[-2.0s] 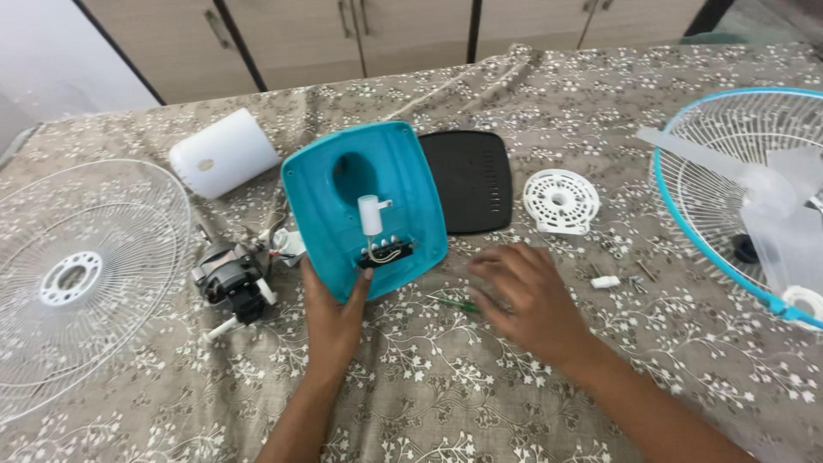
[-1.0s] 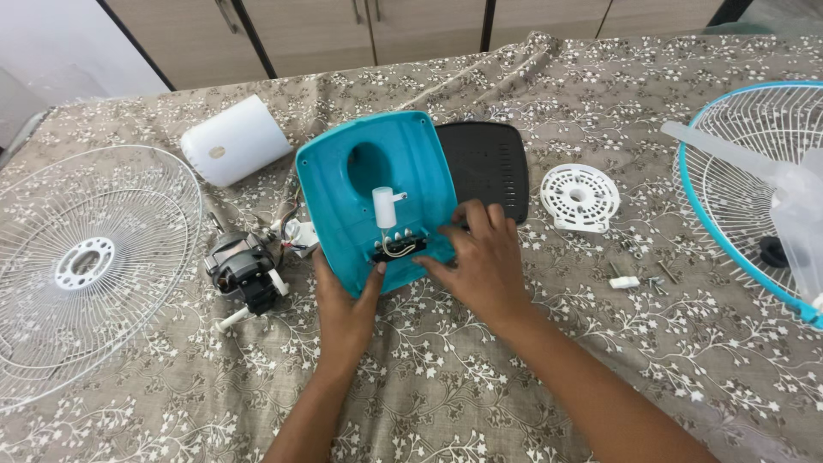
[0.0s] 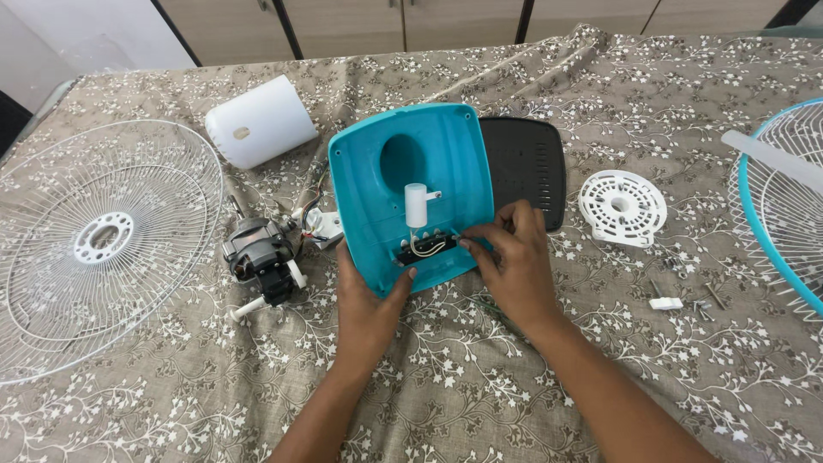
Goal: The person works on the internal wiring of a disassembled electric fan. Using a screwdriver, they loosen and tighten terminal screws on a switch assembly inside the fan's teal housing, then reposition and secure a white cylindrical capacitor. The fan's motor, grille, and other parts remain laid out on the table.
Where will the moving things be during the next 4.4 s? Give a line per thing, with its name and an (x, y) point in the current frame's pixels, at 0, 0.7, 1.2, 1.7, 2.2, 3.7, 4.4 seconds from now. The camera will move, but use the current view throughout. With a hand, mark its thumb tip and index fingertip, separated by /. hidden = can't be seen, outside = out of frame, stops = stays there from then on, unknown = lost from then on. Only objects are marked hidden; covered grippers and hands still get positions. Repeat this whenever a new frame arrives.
right hand: (463, 247)/(469, 236) (464, 249)/(456, 235) (460, 248)/(457, 238) (461, 249)/(462, 237) (460, 249)/(462, 238) (704, 309)/(708, 288) (713, 330)/(720, 317)

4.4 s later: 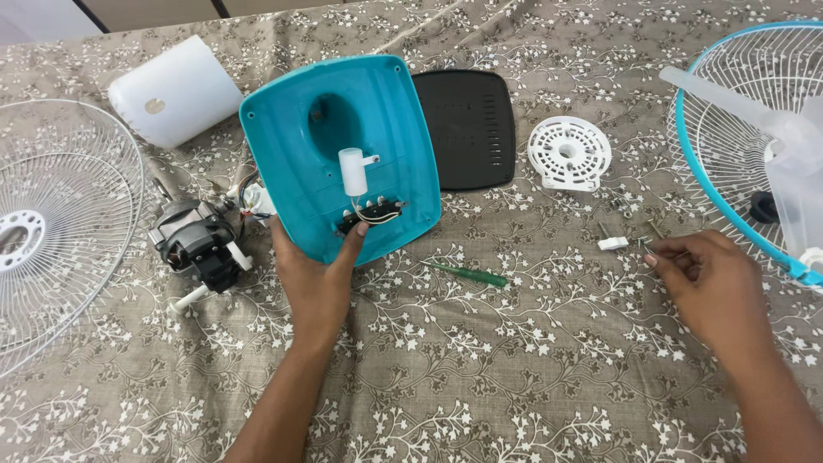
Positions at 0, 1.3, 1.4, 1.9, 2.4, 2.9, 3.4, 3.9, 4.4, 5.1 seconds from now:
small metal screw: (647, 251) (413, 211) (409, 210) (406, 208) (404, 206) (401, 208) hidden hidden hidden hidden
small metal screw: hidden hidden hidden hidden hidden hidden hidden hidden (644, 239) (412, 217)
right hand: (653, 263)/(659, 250) (420, 223)/(419, 214) (415, 220)/(417, 210) (414, 219)/(415, 212) (412, 216)/(416, 205) (407, 220)/(403, 205) (466, 255)/(458, 245) (642, 271)/(652, 254) (652, 245)/(658, 233) (418, 221)/(421, 216)

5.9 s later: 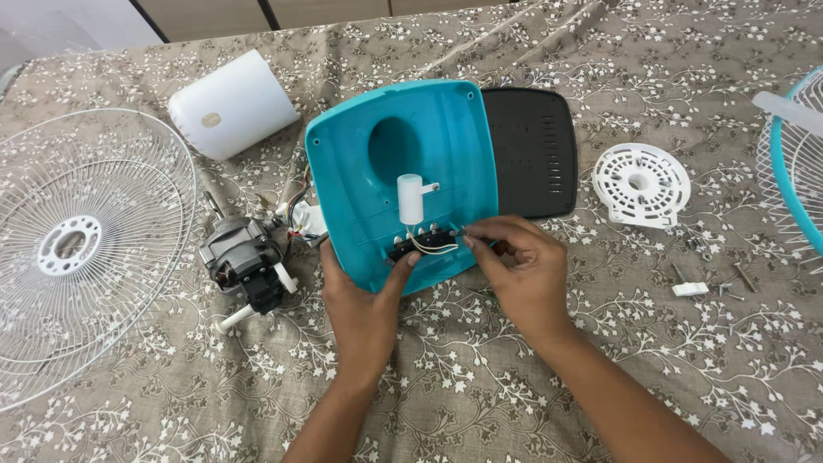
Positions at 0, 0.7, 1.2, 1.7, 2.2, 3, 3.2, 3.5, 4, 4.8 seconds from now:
green-handled screwdriver: (564, 326) (564, 326) (564, 326) (564, 326) (564, 326) (532, 320) (537, 303) (523, 285) (519, 293) (499, 282)
right hand: (470, 243)/(469, 230) (468, 242)/(466, 237) (462, 244)/(464, 234) (463, 245)/(465, 233) (457, 241)/(469, 239) (516, 319)/(528, 299) (524, 300)/(534, 284) (513, 278)/(521, 265) (506, 280)/(513, 270) (495, 274)/(511, 264)

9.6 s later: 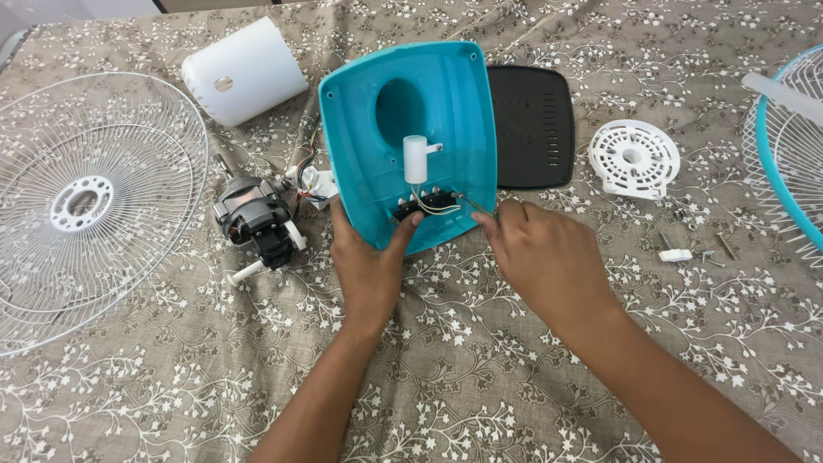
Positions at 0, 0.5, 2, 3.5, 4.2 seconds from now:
green-handled screwdriver: (485, 211) (492, 219) (483, 213) (478, 201) (473, 196)
right hand: (481, 225)/(511, 223) (485, 227)/(505, 209) (485, 230)/(499, 217) (490, 225)/(496, 211) (495, 218)/(491, 201)

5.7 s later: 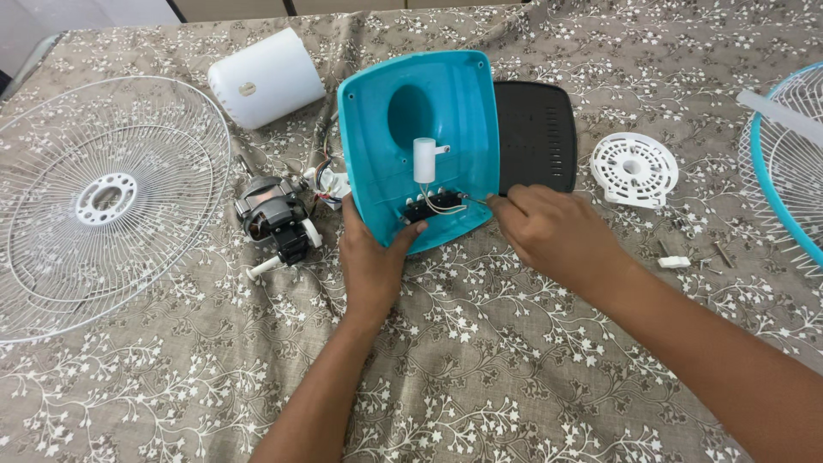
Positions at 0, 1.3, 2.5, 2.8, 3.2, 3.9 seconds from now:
green-handled screwdriver: (484, 202) (537, 269) (569, 298) stops
small metal screw: hidden hidden hidden hidden (470, 265) (401, 219)
left hand: (425, 224)/(369, 189) (424, 228)/(365, 189) (419, 226)/(368, 188) (424, 229)/(366, 188) (423, 231)/(366, 190) (403, 230)/(369, 187)
right hand: (507, 221)/(493, 200) (515, 268)/(520, 257) (700, 305)/(706, 297) (678, 300)/(681, 278) (480, 268)/(472, 259) (408, 234)/(410, 222)

